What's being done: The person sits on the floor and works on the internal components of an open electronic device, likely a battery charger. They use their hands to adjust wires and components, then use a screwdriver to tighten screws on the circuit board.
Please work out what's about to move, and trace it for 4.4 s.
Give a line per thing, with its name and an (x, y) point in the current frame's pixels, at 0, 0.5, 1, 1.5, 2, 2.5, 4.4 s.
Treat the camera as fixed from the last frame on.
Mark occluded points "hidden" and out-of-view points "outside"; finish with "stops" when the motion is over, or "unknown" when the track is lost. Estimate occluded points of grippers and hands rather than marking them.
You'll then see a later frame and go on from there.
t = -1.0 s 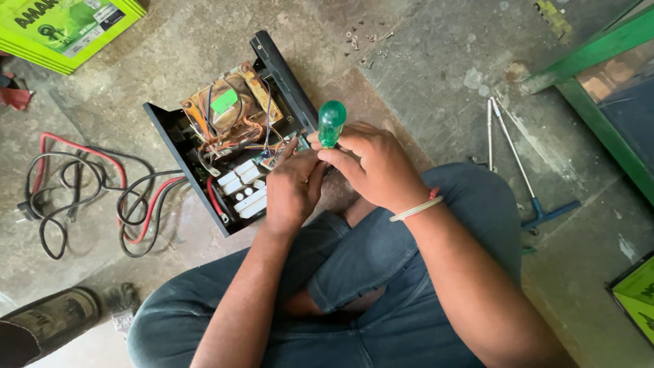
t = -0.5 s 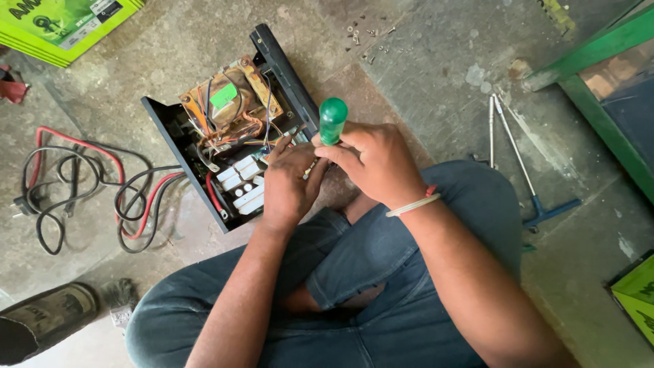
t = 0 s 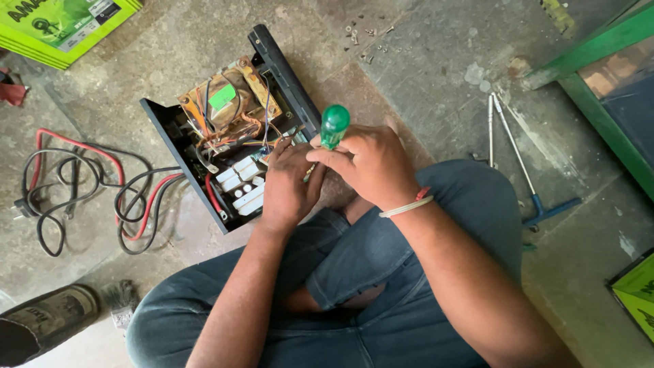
green-handled screwdriver: (331, 136) (334, 143) (334, 143) (333, 139) (331, 140) (334, 139) (324, 118)

